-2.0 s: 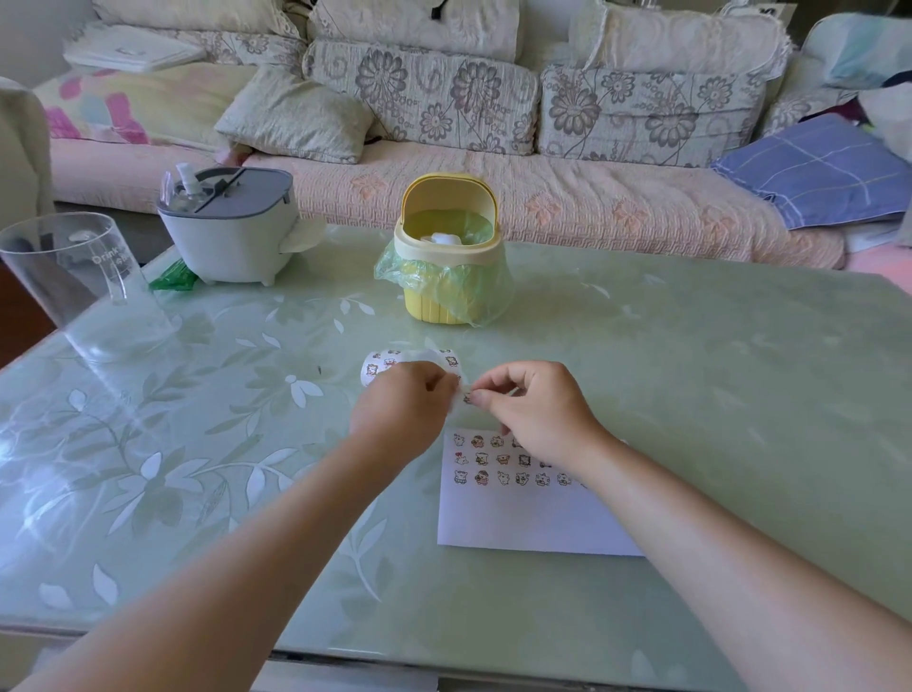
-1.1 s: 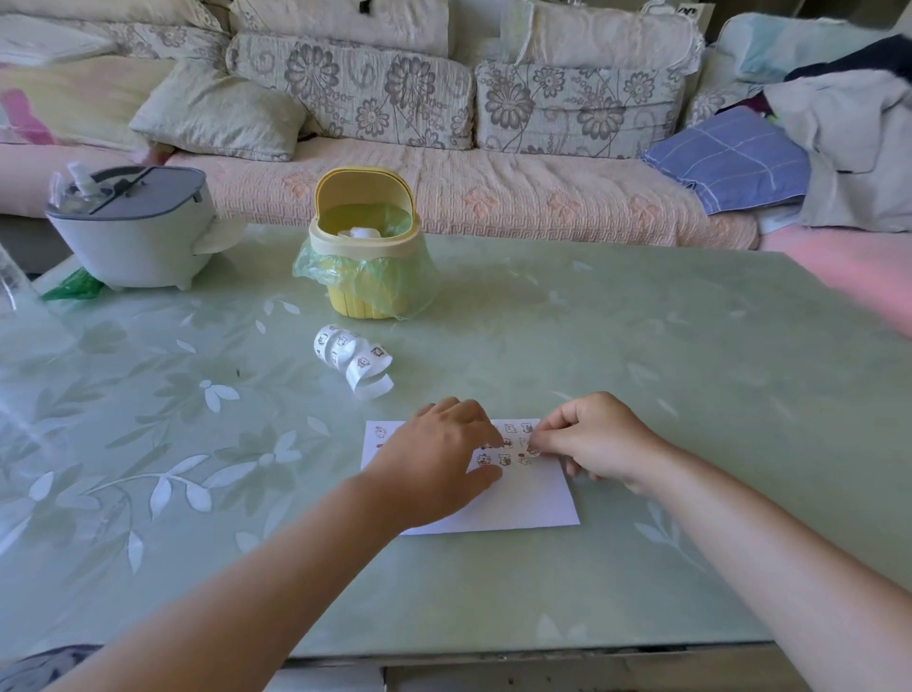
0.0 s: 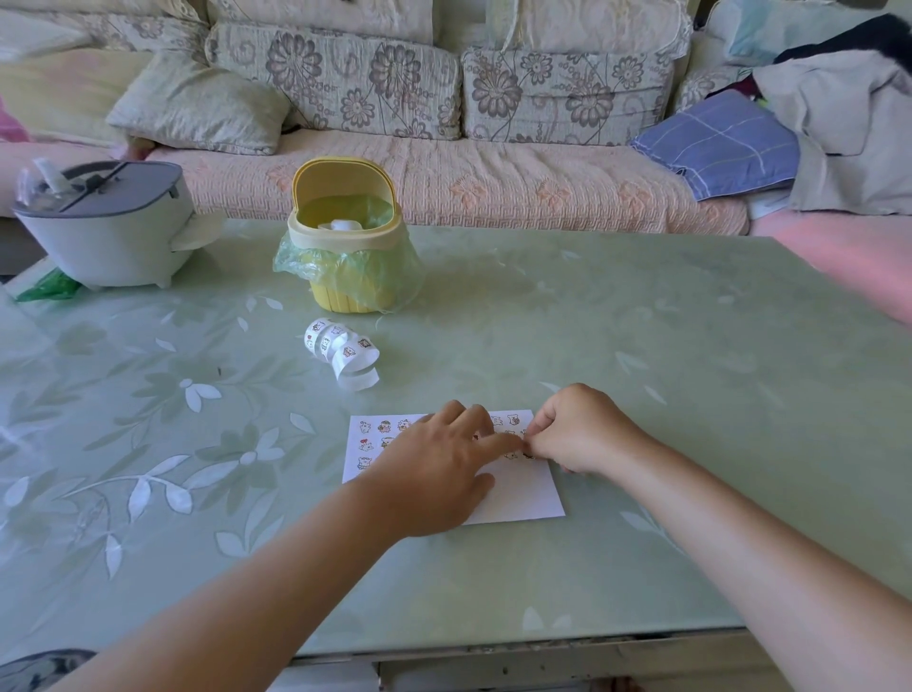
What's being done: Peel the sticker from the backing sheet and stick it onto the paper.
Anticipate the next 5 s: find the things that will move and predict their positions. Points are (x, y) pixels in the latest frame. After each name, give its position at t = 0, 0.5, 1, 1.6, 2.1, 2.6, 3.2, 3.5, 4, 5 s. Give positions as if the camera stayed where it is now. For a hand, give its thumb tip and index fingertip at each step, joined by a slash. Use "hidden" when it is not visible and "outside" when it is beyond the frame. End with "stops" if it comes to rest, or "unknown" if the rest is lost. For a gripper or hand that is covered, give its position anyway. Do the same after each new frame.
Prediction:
curled white sticker backing strip: (342, 352) (342, 352) (342, 352) (342, 352) (342, 352) (342, 352) (340, 350) (341, 339) (351, 333) (356, 349)
white paper sheet with sticker rows: (453, 468) (453, 468) (453, 468) (453, 468) (453, 468) (437, 466) (419, 465) stops
left hand: (492, 468)/(516, 439) (496, 472)/(521, 444) (513, 485)/(514, 458) (508, 486)/(498, 413) (470, 473)/(467, 405) (399, 451)/(385, 397) (342, 368)/(333, 345) (349, 367)/(347, 353) (349, 350)/(346, 330) (351, 361)/(355, 365)
right hand: (532, 448)/(528, 449) (530, 440)/(546, 431) (553, 497)/(537, 465) (535, 506)/(528, 429) (480, 477)/(476, 409) (469, 438)/(482, 392) (378, 365)/(376, 382) (369, 357)/(362, 364) (372, 350)/(369, 363) (360, 356)/(358, 346)

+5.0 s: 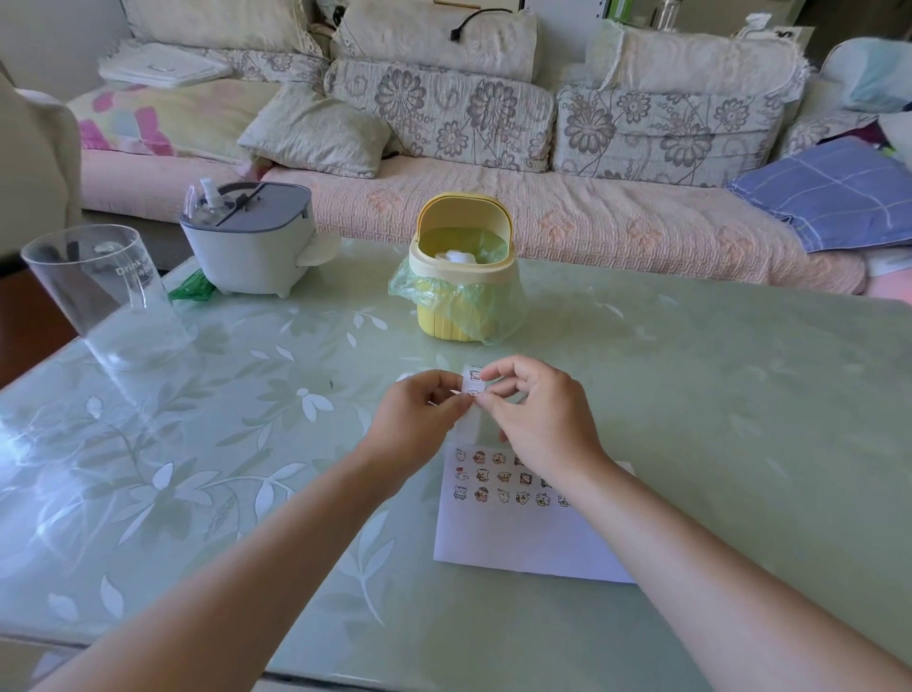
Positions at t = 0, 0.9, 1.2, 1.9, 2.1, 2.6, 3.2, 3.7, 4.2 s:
curled white sticker backing strip: (472, 382) (430, 389) (426, 394) (470, 381) stops
white paper sheet with sticker rows: (533, 512) (533, 512) (533, 512) (582, 520) stops
small cartoon sticker: (475, 375) (450, 410) (480, 435) (556, 501) (532, 498) (502, 531) (497, 528) hidden hidden
left hand: (467, 394)/(471, 398) (435, 399)/(431, 430) (438, 411)/(417, 396) (509, 529)/(503, 459) (490, 519)/(495, 479) (496, 535)/(497, 481) (488, 542)/(489, 530) (488, 552)/(503, 527) (482, 553)/(499, 531)
right hand: (478, 391)/(479, 381) (458, 428)/(457, 431) (491, 481)/(479, 417) (550, 495)/(543, 466) (534, 489)/(536, 497) (500, 514)/(503, 522) (498, 512)/(505, 509) (535, 559)/(506, 552) (528, 551)/(509, 548)

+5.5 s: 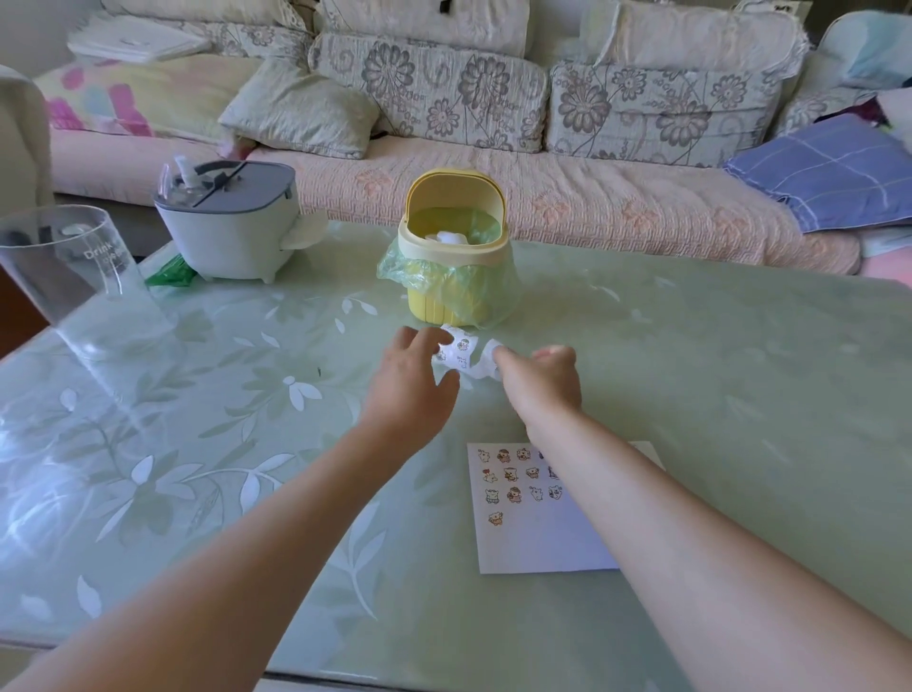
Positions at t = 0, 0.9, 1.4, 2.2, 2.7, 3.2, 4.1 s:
curled white sticker backing strip: (469, 354) (459, 384) (465, 382) (457, 379) (451, 374) (428, 405) (452, 428)
small square cartoon sticker: hidden hidden (465, 393) (469, 391) (471, 408) (515, 490) (518, 517)
left hand: (451, 368)/(447, 332) (454, 354)/(469, 377) (460, 364)/(461, 367) (464, 376)/(469, 392) (459, 384)/(459, 409) (477, 451)/(470, 414) (508, 535)/(509, 490)
right hand: (499, 356)/(524, 361) (476, 405)/(471, 407) (478, 372)/(485, 364) (475, 386)/(470, 381) (473, 405)/(478, 410) (514, 487)/(518, 487) (515, 513)/(518, 512)

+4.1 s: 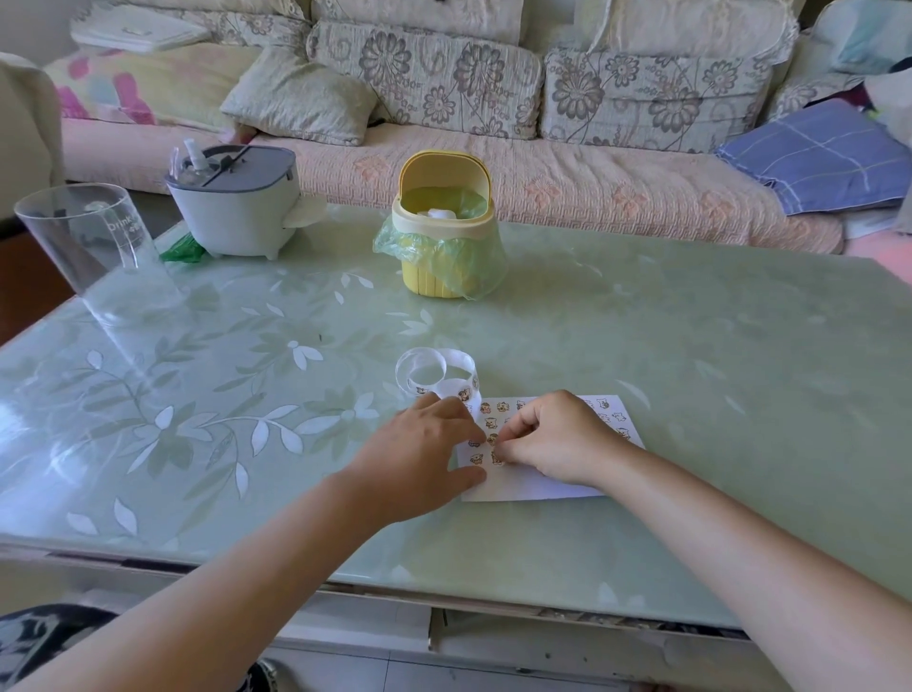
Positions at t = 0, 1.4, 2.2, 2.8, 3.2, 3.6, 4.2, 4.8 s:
curled white sticker backing strip: (437, 377) (437, 377) (456, 372) (445, 364) (435, 353) (427, 351) (422, 352) (454, 376)
small cartoon sticker: hidden hidden hidden (457, 356) (449, 366) (446, 370) (440, 376) (501, 414)
left hand: (488, 469)/(489, 433) (480, 478)/(501, 470) (461, 398)/(456, 375) (451, 368)/(453, 371) (437, 353)/(452, 372) (438, 360)/(452, 372) (428, 365)/(443, 382) (467, 384)/(461, 371)
right hand: (494, 452)/(497, 450) (524, 485)/(510, 474) (490, 390)/(484, 391) (459, 356)/(462, 349) (454, 365)/(449, 360) (453, 369)/(446, 364) (446, 377)/(445, 378) (502, 406)/(502, 408)

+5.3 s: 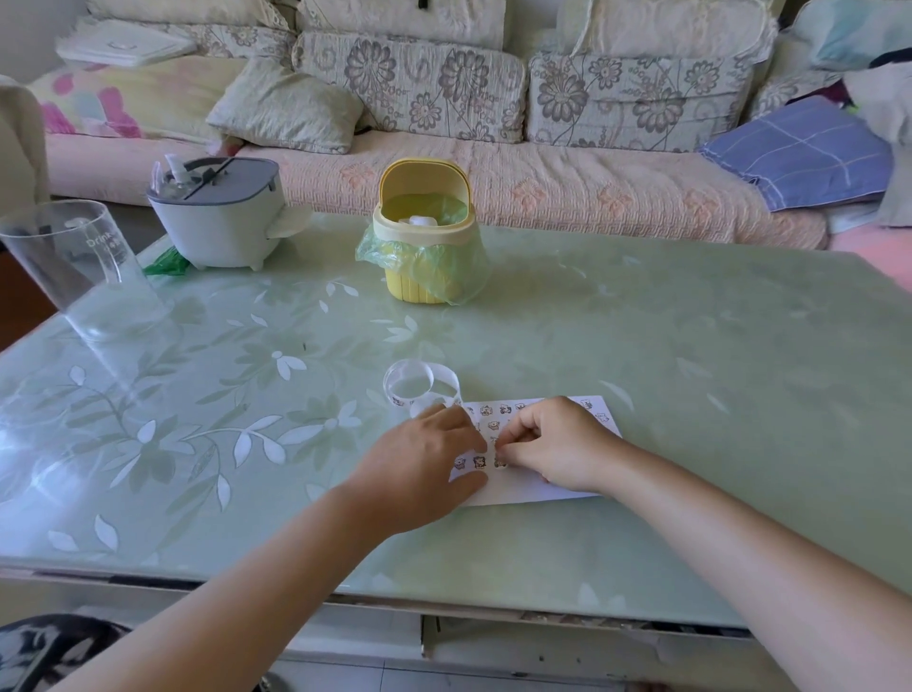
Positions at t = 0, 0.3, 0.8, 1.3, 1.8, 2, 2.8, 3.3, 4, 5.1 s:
left hand: (485, 469)/(487, 449) (486, 472)/(486, 455) (484, 472)/(494, 456) (477, 478)/(494, 457) (475, 472)/(486, 464) (476, 478)/(486, 463) (474, 501)/(464, 455) (461, 464)/(463, 456) (437, 382)/(440, 383) (417, 357)/(430, 373)
right hand: (496, 450)/(496, 454) (498, 450)/(495, 455) (501, 452)/(499, 453) (503, 449)/(504, 438) (527, 485)/(518, 481) (528, 491)/(517, 479) (511, 510)/(490, 443) (512, 447)/(520, 467) (462, 384)/(461, 377) (432, 372)/(427, 366)

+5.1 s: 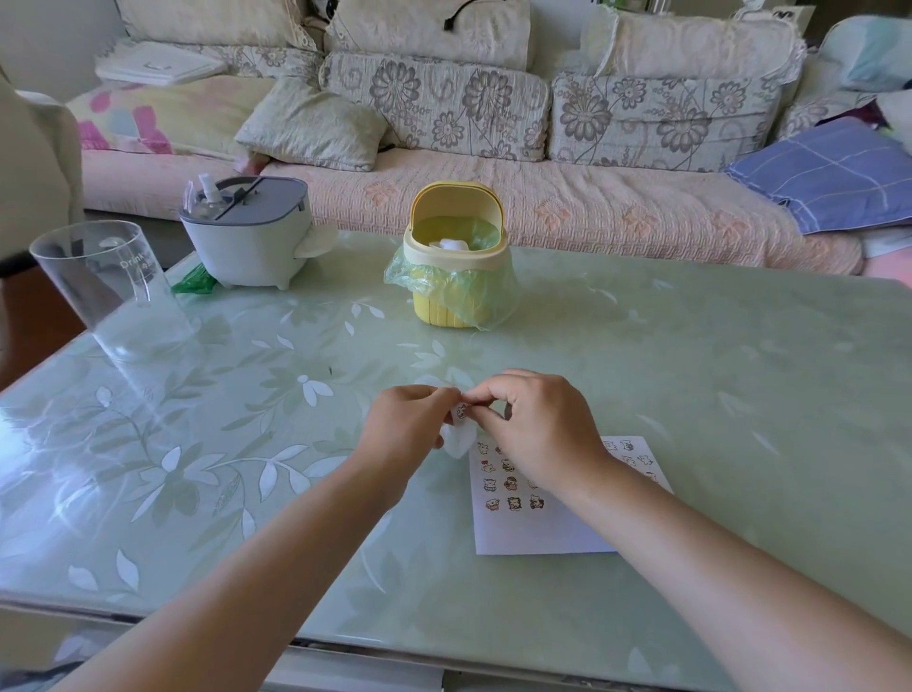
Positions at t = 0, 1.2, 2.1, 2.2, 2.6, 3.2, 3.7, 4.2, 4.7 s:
curled white sticker backing strip: (459, 427) (481, 420) (461, 414) stops
small cartoon sticker: (463, 410) (545, 456) (558, 503) (558, 503) (556, 502) (561, 504) hidden hidden hidden
left hand: (451, 390)/(465, 407) (505, 429)/(505, 415) (537, 519)/(537, 477) (537, 518)/(537, 477) (531, 521)/(550, 497) (529, 522)/(555, 500) (536, 526)/(553, 505) (536, 526)/(553, 499) (515, 466)/(518, 456)
right hand: (467, 406)/(462, 400) (551, 454)/(551, 453) (559, 495)/(562, 497) (559, 497)/(560, 498) (569, 497)/(554, 496) (568, 487)/(556, 476) (591, 536)/(579, 530) (593, 534)/(567, 507) (566, 471)/(547, 467)

